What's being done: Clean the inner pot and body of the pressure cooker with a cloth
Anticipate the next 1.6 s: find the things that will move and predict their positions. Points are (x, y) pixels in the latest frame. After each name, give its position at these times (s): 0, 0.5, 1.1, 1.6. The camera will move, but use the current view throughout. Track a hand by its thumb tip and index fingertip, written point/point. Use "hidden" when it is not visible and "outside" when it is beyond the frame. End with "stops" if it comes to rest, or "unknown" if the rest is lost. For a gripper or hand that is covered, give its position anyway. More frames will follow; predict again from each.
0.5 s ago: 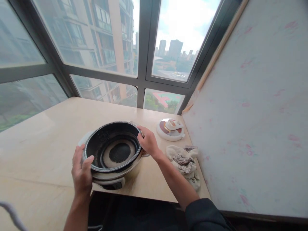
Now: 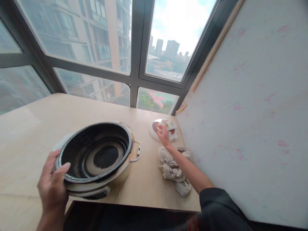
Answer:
white and red pressure cooker lid: (164, 130) (163, 131) (163, 130) (161, 118)
right hand: (158, 132)/(158, 125) (160, 123)/(165, 121) (161, 123)/(165, 122) (164, 108)/(167, 109)

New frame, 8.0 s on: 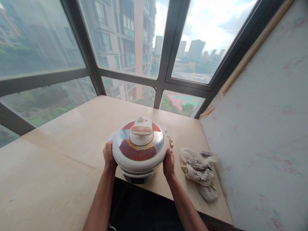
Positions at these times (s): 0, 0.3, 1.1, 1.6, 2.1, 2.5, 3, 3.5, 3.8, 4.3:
white and gold pressure cooker body: (140, 170) (159, 168) (196, 169) (190, 170) stops
white and red pressure cooker lid: (140, 141) (162, 141) (204, 144) stops
right hand: (169, 148)/(162, 143) (190, 148)/(180, 144) unknown

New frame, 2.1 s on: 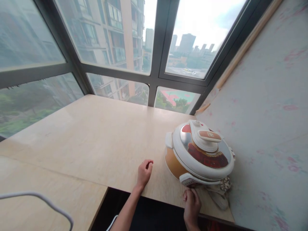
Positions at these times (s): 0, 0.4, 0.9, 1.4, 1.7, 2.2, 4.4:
left hand: (151, 163)/(153, 163) (150, 164)/(153, 164) (149, 166)/(152, 165) (150, 166)/(152, 165) (149, 165)/(150, 166) (169, 149)/(168, 149) unknown
right hand: (187, 188)/(187, 198) (157, 172)/(160, 181) (155, 167)/(157, 174) (155, 167)/(157, 175) (164, 190)/(161, 190) (238, 167)/(233, 162) (88, 152)/(96, 131)

